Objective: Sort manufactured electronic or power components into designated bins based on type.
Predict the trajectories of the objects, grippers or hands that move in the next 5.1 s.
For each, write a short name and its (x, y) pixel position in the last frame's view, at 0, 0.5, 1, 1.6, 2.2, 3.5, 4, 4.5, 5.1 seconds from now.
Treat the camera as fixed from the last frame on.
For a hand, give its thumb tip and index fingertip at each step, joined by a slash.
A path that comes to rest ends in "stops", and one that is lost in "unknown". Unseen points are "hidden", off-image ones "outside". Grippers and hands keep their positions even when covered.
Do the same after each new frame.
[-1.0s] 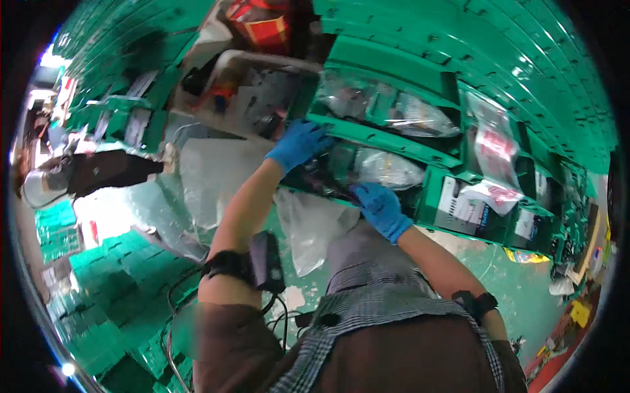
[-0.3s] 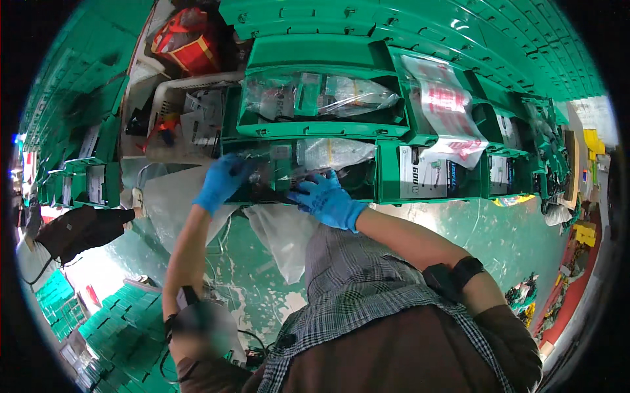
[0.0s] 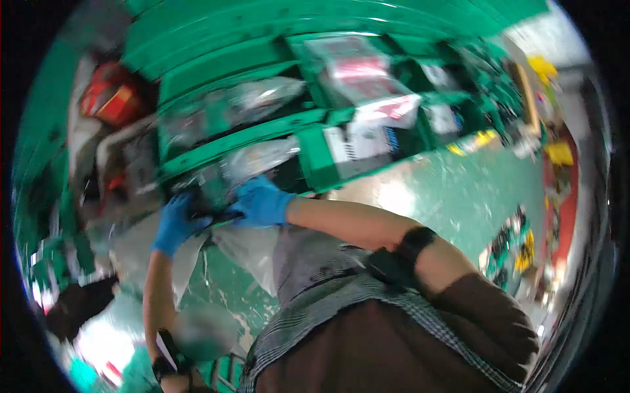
green power drill in clear plastic bag: (231, 172) (248, 169) stops
left hand: (208, 220)/(197, 191) (221, 124)/(243, 107) (445, 156)/(438, 154) (535, 149)/(530, 149) (517, 171)/(512, 174) (515, 148)/(516, 158) (514, 171)/(512, 177) (514, 152)/(524, 183) (349, 97)/(365, 90)
right hand: (241, 216)/(241, 210) (259, 100)/(252, 112) (426, 56)/(424, 57) (428, 57)/(426, 57) (465, 80)/(466, 78) (471, 78)/(471, 75) (473, 77)/(473, 74) (462, 67)/(462, 66) (405, 56)/(401, 56)

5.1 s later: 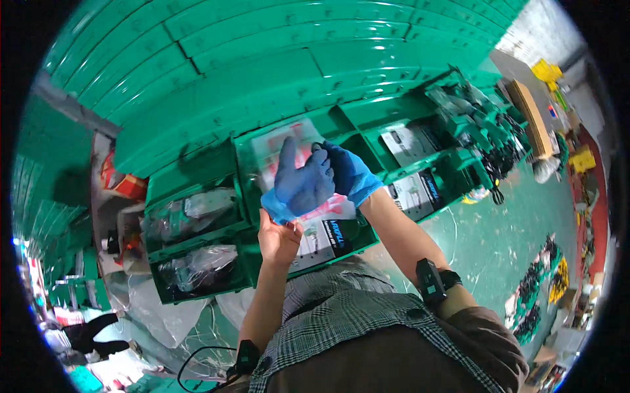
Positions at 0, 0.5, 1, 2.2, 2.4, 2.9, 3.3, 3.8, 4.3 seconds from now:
left hand: (264, 208)/(278, 198) (275, 218)/(271, 211) (261, 217)/(273, 214) (249, 164)/(233, 144) (245, 166)/(228, 147) (253, 177)/(240, 153) (226, 144)/(225, 135) (460, 248)/(469, 214) (491, 241)/(481, 228)
right hand: (322, 145)/(314, 149) (288, 209)/(287, 191) (285, 248)/(275, 228) (246, 239)/(238, 224) (246, 241)/(237, 226) (266, 246)/(255, 233) (278, 162)/(279, 163) (395, 124)/(395, 121) (398, 119)/(401, 117)

